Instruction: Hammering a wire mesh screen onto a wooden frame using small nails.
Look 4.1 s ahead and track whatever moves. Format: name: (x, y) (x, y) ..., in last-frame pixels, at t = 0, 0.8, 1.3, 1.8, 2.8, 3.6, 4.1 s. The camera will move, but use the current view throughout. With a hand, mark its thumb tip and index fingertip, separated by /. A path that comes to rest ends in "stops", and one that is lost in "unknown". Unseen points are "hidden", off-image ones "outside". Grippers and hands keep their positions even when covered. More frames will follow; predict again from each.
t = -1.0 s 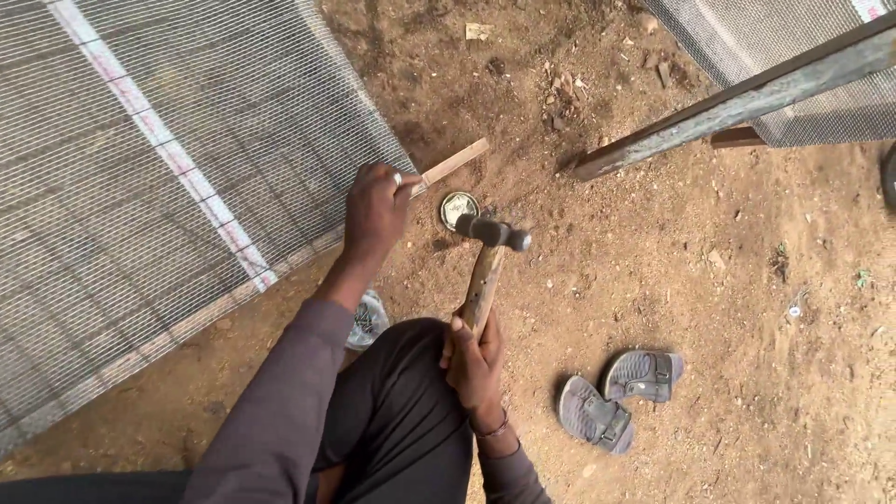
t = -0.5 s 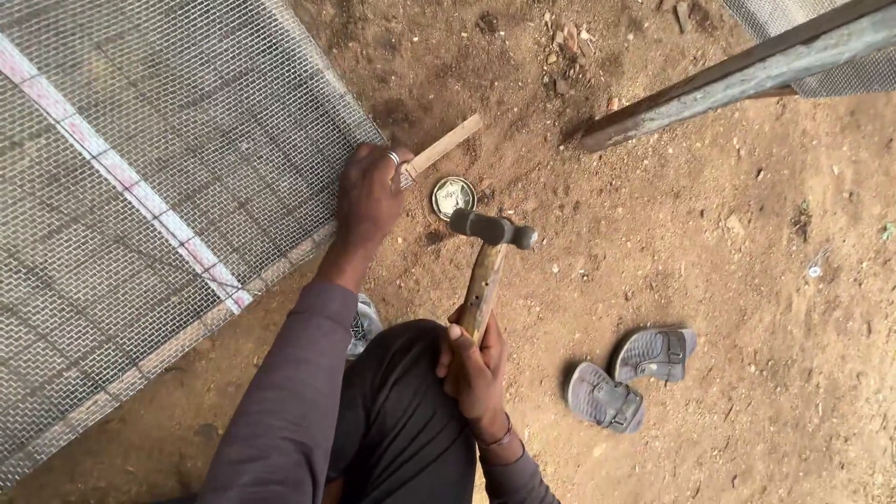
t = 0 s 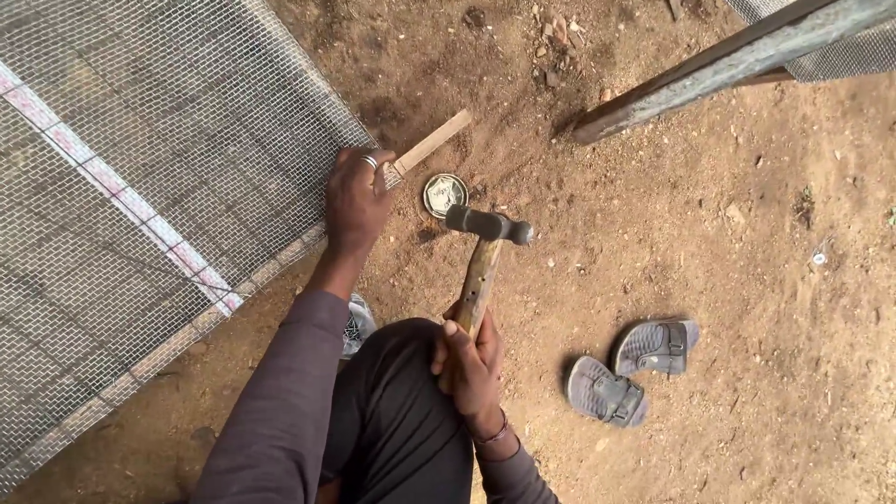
ball-peen hammer with wooden handle: (480, 272) (464, 259) (423, 176) (436, 174) (425, 171) (470, 157) (440, 130)
left hand: (383, 167)/(389, 156) (383, 168)/(386, 161) (381, 160)/(355, 112) (384, 164)/(358, 113) (394, 216)/(354, 138) (377, 218)/(354, 136) (352, 224)/(357, 140)
right hand: (453, 322)/(449, 318) (446, 308)/(441, 301) (426, 226)/(432, 224) (429, 227)/(441, 227) (435, 209)/(446, 207) (451, 207)/(458, 204) (444, 190)/(454, 191)

